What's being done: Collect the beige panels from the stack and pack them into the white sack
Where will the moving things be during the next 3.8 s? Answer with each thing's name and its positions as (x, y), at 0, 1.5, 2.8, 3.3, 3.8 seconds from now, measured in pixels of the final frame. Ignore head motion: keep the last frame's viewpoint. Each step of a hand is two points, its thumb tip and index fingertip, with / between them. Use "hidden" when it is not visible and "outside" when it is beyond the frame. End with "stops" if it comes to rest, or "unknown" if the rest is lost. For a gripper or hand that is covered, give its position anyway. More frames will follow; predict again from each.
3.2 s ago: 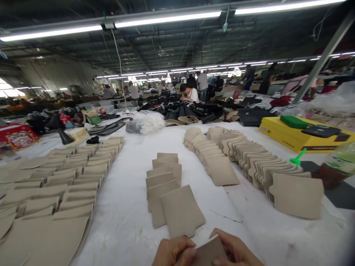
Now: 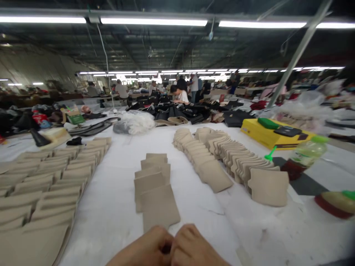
beige tabbed panel: hidden outside hidden hidden (178, 246)
left hand: (176, 259)/(168, 264) outside outside outside (151, 235)/(155, 244)

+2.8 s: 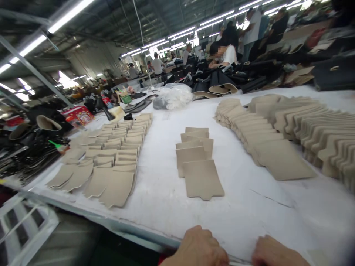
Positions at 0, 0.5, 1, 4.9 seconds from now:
beige tabbed panel: hidden hidden (225, 217) (294, 159)
stack of beige panels: (252, 133) (252, 133) (252, 133) (270, 141)
left hand: outside (215, 263)/(207, 257) (197, 199)/(200, 207) (279, 150)/(269, 138)

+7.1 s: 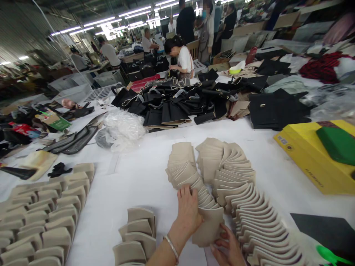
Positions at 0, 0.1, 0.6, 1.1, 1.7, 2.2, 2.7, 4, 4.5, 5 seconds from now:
stack of beige panels: (204, 211) (206, 214) (212, 229) (209, 230) (208, 216) (205, 214) (204, 214) (204, 213) (199, 212) (193, 211)
left hand: (202, 222)/(196, 195) (200, 223)/(200, 199) (205, 247)/(208, 211) (192, 243)/(199, 226) (184, 193)/(181, 178) (181, 193)/(184, 184) (184, 189)/(176, 167) (185, 188)/(185, 168) (193, 176)/(192, 171) (178, 223)/(183, 203)
right hand: (216, 242)/(221, 228) (217, 243)/(222, 230) (229, 245)/(206, 214) (211, 237)/(196, 218) (211, 224)/(197, 212) (207, 223)/(194, 208) (204, 222)/(194, 207) (197, 210)/(194, 210) (175, 173)/(173, 167) (183, 222)/(185, 220)

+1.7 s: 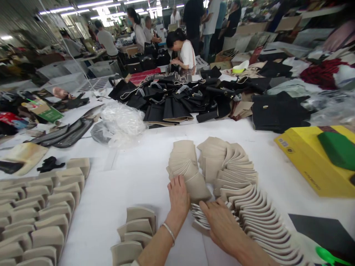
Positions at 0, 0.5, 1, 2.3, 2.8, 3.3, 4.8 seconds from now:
stack of beige panels: (212, 218) (209, 216) (208, 215) (208, 215) (202, 213) (197, 212) (194, 216)
beige tabbed panel: hidden hidden hidden (185, 143) (185, 143) (185, 143) (193, 134)
left hand: (186, 193)/(183, 178) (184, 193)/(186, 184) (187, 189)/(178, 166) (188, 188)/(188, 167) (197, 176)/(195, 170) (181, 224)/(186, 204) (182, 141)/(181, 137)
right hand: (216, 226)/(200, 213) (211, 225)/(197, 209) (207, 223)/(197, 207) (200, 210)/(198, 210) (178, 172)/(177, 166) (186, 223)/(187, 220) (175, 216)/(178, 206)

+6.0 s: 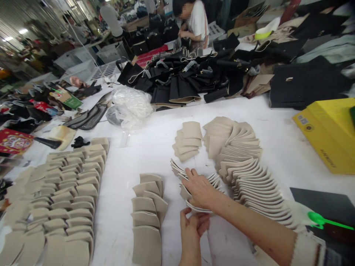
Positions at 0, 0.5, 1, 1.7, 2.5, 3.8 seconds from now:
stack of beige panels: (199, 188) (200, 189) (200, 189) (202, 187) (208, 194) (209, 201)
left hand: (200, 215)/(191, 211) (184, 206)/(178, 199) (173, 165)/(180, 168) (209, 178)/(214, 178) (226, 191)/(225, 183) (208, 219)/(225, 184)
right hand: (191, 196)/(187, 187) (194, 207)/(185, 188) (193, 211)/(182, 188) (195, 210)/(195, 180) (196, 213)/(213, 190) (197, 214)/(215, 191)

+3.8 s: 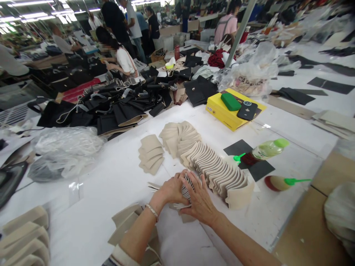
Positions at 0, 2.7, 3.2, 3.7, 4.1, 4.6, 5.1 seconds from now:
stack of beige panels: (183, 191) (307, 236) hidden hidden hidden hidden hidden
left hand: (188, 206)/(188, 170) (263, 176)/(256, 173) unknown
right hand: (180, 210)/(182, 179) outside/(323, 221) unknown

